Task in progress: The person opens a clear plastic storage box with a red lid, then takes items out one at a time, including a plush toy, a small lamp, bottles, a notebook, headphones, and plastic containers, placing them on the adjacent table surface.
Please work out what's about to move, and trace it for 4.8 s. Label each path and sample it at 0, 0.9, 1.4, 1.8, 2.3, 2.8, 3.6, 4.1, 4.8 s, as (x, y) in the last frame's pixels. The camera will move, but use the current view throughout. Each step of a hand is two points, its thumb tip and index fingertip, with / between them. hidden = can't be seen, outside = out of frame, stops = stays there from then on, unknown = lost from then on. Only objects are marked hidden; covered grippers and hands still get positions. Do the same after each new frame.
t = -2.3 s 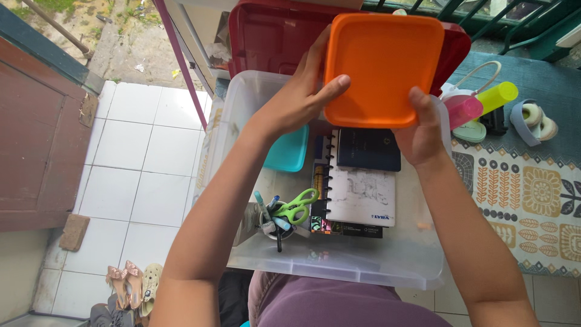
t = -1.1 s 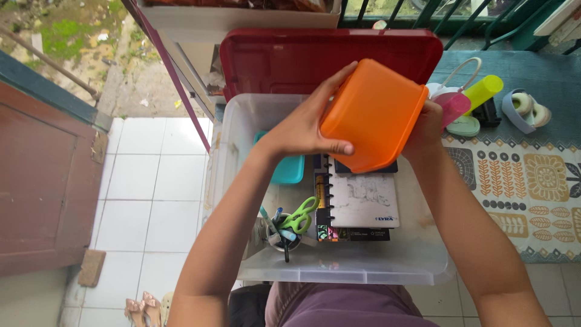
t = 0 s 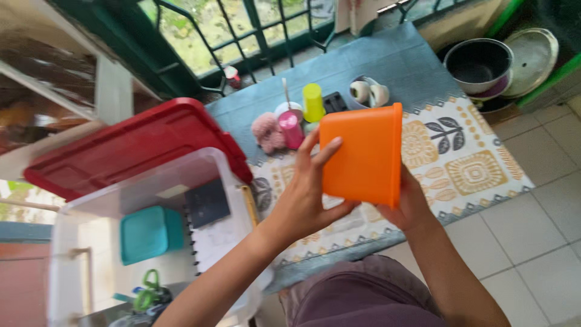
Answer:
orange lidded plastic container: (361, 155) (431, 98) (404, 94) (400, 87) (403, 68) stops
teal lidded plastic container: (151, 234) (151, 234) (151, 234) (151, 234) (151, 234) (151, 234) (151, 234) (171, 219) (164, 231)
left hand: (356, 208)/(335, 140) (434, 102)/(420, 90) (405, 87)/(387, 82) (411, 83)/(382, 74) (417, 63)/(394, 41) (290, 26)/outside (148, 198)/(145, 194) (168, 210)/(146, 198) (155, 213)/(144, 208)
right hand: (393, 158)/(369, 143) (465, 85)/(461, 74) (428, 69)/(424, 63) (429, 62)/(425, 58) (422, 74)/(421, 69) (345, 69)/(333, 59) (139, 208)/(148, 200) (188, 216)/(205, 208) (173, 211)/(195, 217)

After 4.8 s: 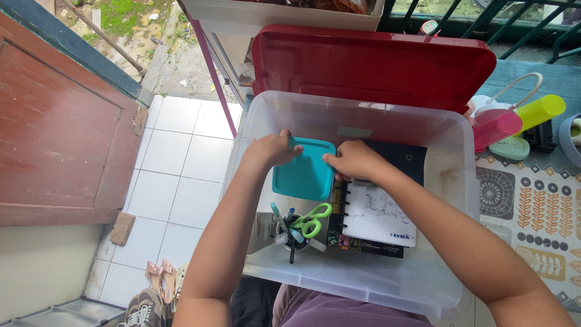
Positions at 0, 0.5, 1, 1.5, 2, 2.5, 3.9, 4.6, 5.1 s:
teal lidded plastic container: (304, 169) (340, 151) (335, 141) (356, 103) (381, 79) (379, 74) (357, 108) (340, 110) (351, 103)
left hand: (302, 147)/(284, 133) (317, 125)/(317, 135) (313, 111)/(328, 113) (308, 98)/(316, 121) (322, 118)/(304, 124) (328, 110)/(302, 107) (299, 95)/(310, 72) (288, 92)/(306, 69) (327, 152)/(305, 70)
right hand: (324, 156)/(337, 172) (357, 108)/(357, 120) (386, 87)/(372, 93) (415, 110)/(385, 65) (411, 82)/(362, 89) (407, 78)/(348, 86) (404, 79)/(365, 93) (397, 88)/(376, 60) (416, 111)/(389, 65)

